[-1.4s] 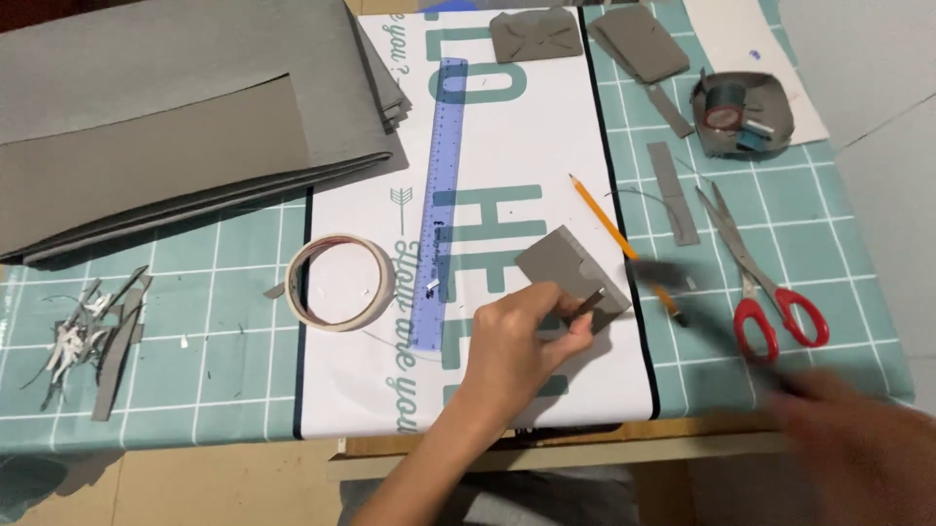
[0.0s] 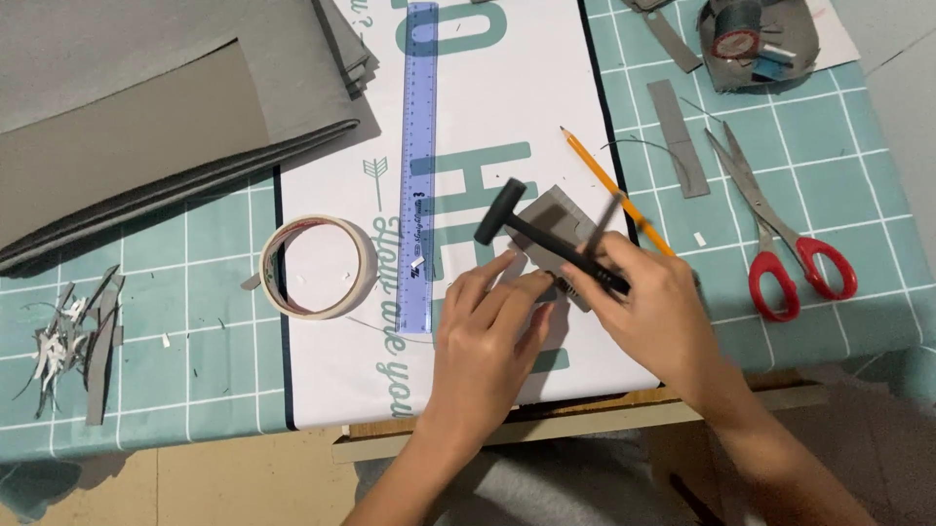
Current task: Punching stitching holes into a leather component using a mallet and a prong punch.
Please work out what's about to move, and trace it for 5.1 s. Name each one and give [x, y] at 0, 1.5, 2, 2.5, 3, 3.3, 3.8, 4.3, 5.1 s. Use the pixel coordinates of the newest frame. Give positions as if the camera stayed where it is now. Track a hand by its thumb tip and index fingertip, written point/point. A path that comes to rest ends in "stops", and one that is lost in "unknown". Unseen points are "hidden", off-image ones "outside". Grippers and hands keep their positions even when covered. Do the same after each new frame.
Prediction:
black mallet: [544, 241] [540, 241] [535, 250] [531, 255] [532, 257] [534, 256] [532, 254] [531, 258] [532, 264]
metal prong punch: [597, 238] [591, 255] [588, 256] [585, 257] [588, 259] [588, 260] stops
gray leather card holder piece: [562, 238] [544, 233] stops
left hand: [545, 306]/[550, 282] [519, 324]/[537, 290] stops

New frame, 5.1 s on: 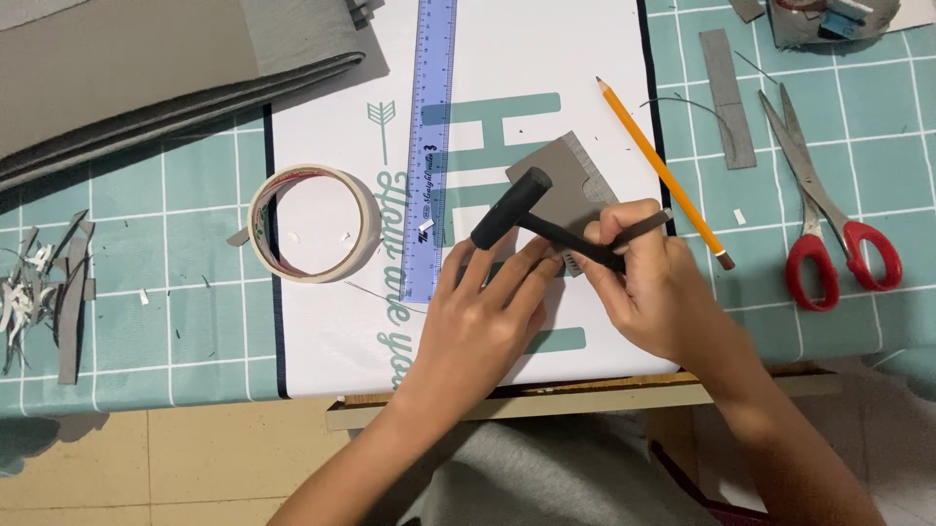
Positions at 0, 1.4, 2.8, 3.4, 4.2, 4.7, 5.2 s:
black mallet: [556, 232] [530, 248] [743, 268] [712, 282] outside outside [764, 257]
metal prong punch: [622, 238] [604, 248] [585, 242] [584, 247] [595, 254] [595, 237] [599, 243]
left hand: [534, 296]/[558, 262] [588, 316]/[564, 311] [598, 258]/[581, 253] [598, 260]/[580, 253] [593, 267]/[586, 255] [593, 262]/[573, 256] [597, 263]/[578, 255]
right hand: [590, 250]/[602, 242] [592, 275]/[587, 254] [769, 312]/[766, 270] [780, 333]/[756, 294] [775, 322]/[764, 265] [771, 340]/[756, 281] [801, 321]/[770, 302]

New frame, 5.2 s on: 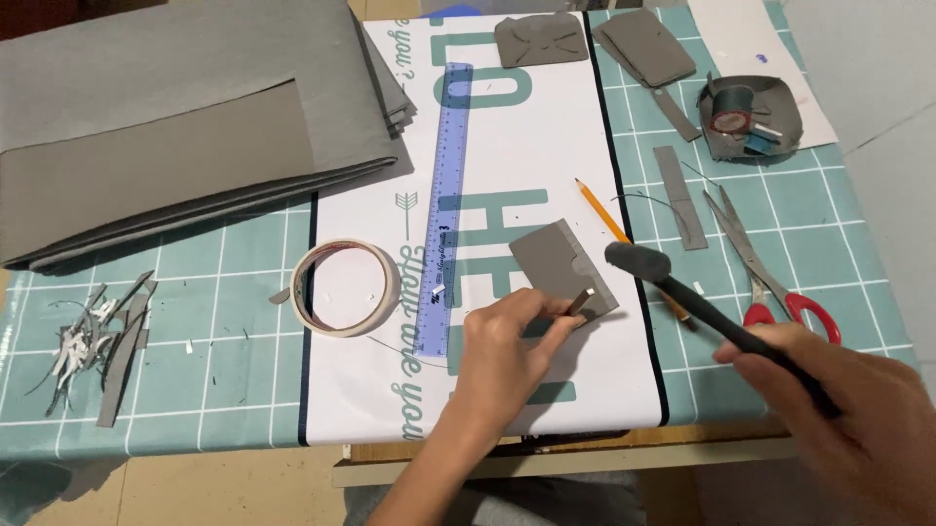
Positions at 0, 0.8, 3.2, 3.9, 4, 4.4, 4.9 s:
black mallet: [709, 314] [900, 236] [714, 316] [545, 285] [547, 283] [540, 284] [564, 282]
left hand: [577, 319]/[561, 312] [575, 323]/[557, 320] [576, 326]/[557, 323] [563, 322]/[560, 313] [563, 321]/[557, 313] [552, 325]/[549, 324] [541, 337]/[527, 298]
right hand: [743, 366]/[720, 352] [789, 450]/[818, 430] [735, 394]/[721, 367] [570, 298]/[574, 268] [575, 300]/[568, 280] [572, 302]/[564, 289] [570, 310]/[582, 295]

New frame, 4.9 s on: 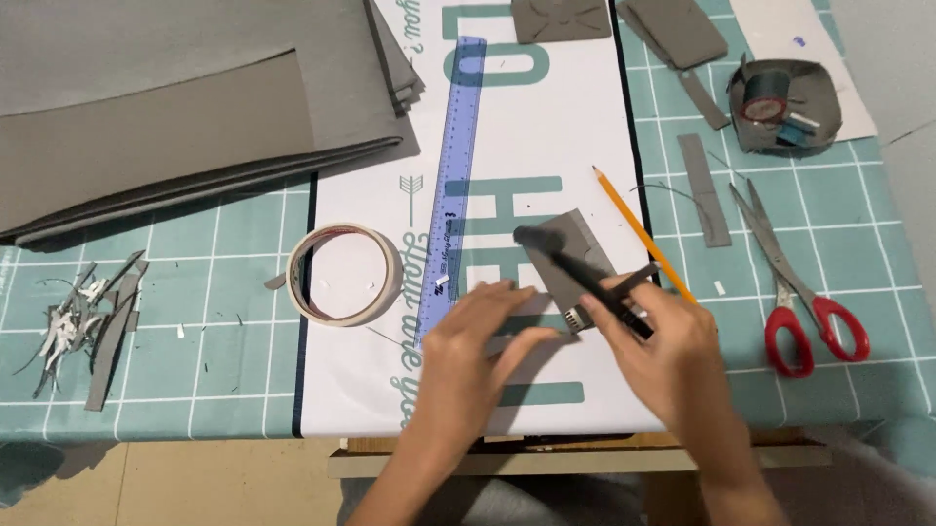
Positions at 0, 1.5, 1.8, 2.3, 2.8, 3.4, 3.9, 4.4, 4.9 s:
black mallet: [582, 278] [758, 216] [747, 206] [655, 211] [570, 210] [716, 148] [759, 193] [733, 236] [734, 239]
metal prong punch: [614, 294] [711, 256] [698, 260] [637, 253] [584, 243] [680, 197] [709, 201] stops
gray leather card holder piece: [573, 266] [573, 266] [577, 261] [557, 250] [546, 240] [555, 239] [542, 249] [538, 256] [556, 260]
left hand: [556, 337]/[542, 294] [551, 340]/[551, 336] [564, 360]/[567, 330] [592, 380]/[577, 330] [615, 389]/[590, 321] [530, 295]/[545, 283] [488, 258]/[508, 253] [487, 254]/[515, 261] [505, 279]/[515, 267]
right hand: [588, 309]/[601, 293] [682, 251]/[716, 244] [667, 254]/[695, 244] [611, 261]/[632, 244] [565, 257]/[573, 240] [659, 195]/[686, 184] [725, 181]/[732, 171] [723, 182]/[714, 190] [726, 181]/[717, 199]

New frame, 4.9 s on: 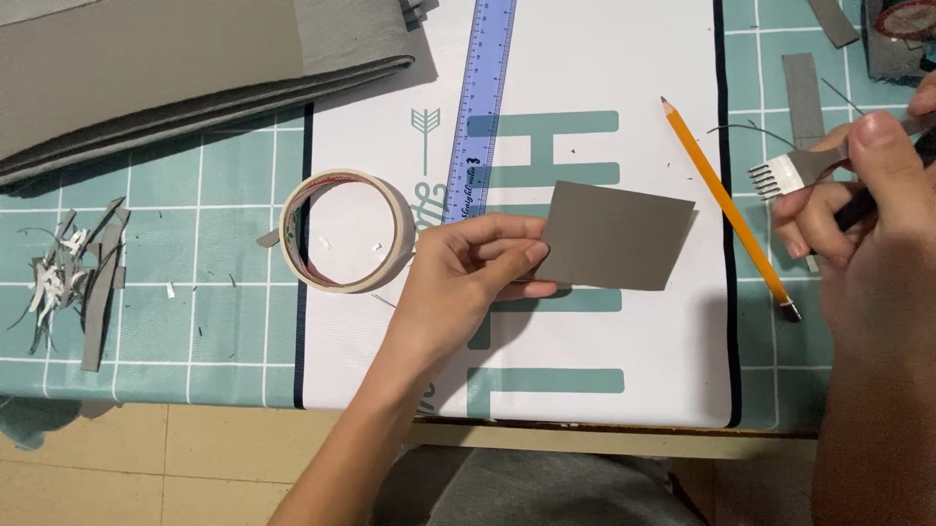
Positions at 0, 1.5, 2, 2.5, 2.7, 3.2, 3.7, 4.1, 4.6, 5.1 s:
black mallet: [858, 207] [661, 141] [658, 156] [646, 184] [648, 184] [643, 190] [635, 195] [635, 199] [624, 220] [590, 231]
metal prong punch: [831, 158] [675, 180] [680, 191] [676, 204] [676, 201] [675, 203] [673, 205] [673, 208] [678, 221] [651, 230]
gray leather card holder piece: [614, 237] [597, 300] [595, 292] [594, 292] [594, 293] [595, 293] [595, 293] [595, 294] [594, 294] [601, 314]
left hand: [539, 249]/[552, 232] [618, 339]/[595, 310] [612, 329]/[591, 305] [611, 328]/[589, 308] [609, 327]/[588, 308] [610, 328]/[589, 307] [610, 328]/[588, 309] [610, 327]/[586, 312] [609, 325]/[586, 310] [556, 251]/[544, 252]
right hand: [865, 124]/[843, 149] [645, 192]/[640, 205] [648, 201]/[652, 193] [640, 218]/[645, 215] [641, 215]/[647, 215] [639, 216]/[644, 235] [638, 222]/[650, 208] [639, 226]/[651, 212] [638, 236]/[646, 228] [634, 243]/[637, 239]

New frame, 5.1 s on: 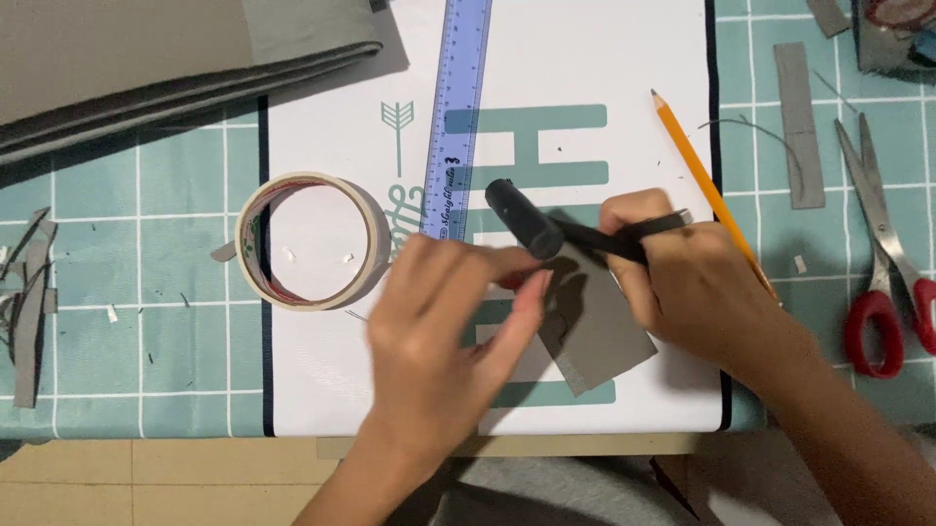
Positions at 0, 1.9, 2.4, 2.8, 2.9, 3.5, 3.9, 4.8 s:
black mallet: [573, 234] [805, 222] [784, 214] [707, 200] [717, 191] [856, 244] [739, 285] [744, 260]
metal prong punch: [636, 232] [610, 234] [612, 229] [610, 230] [611, 219] [613, 234] stops
left hand: [543, 271]/[530, 273] [615, 250]/[609, 233] [615, 256]/[594, 257] [613, 252]/[591, 259] [612, 252]/[592, 258] [612, 254]/[594, 260] [607, 249]/[594, 252] [617, 253]/[597, 256]
right hand: [619, 245]/[622, 241] [782, 316]/[783, 303] [873, 324]/[861, 313] [834, 304]/[837, 284] [813, 301]/[805, 282] [883, 341]/[837, 292] [814, 361]/[790, 341] [846, 438]/[870, 328]

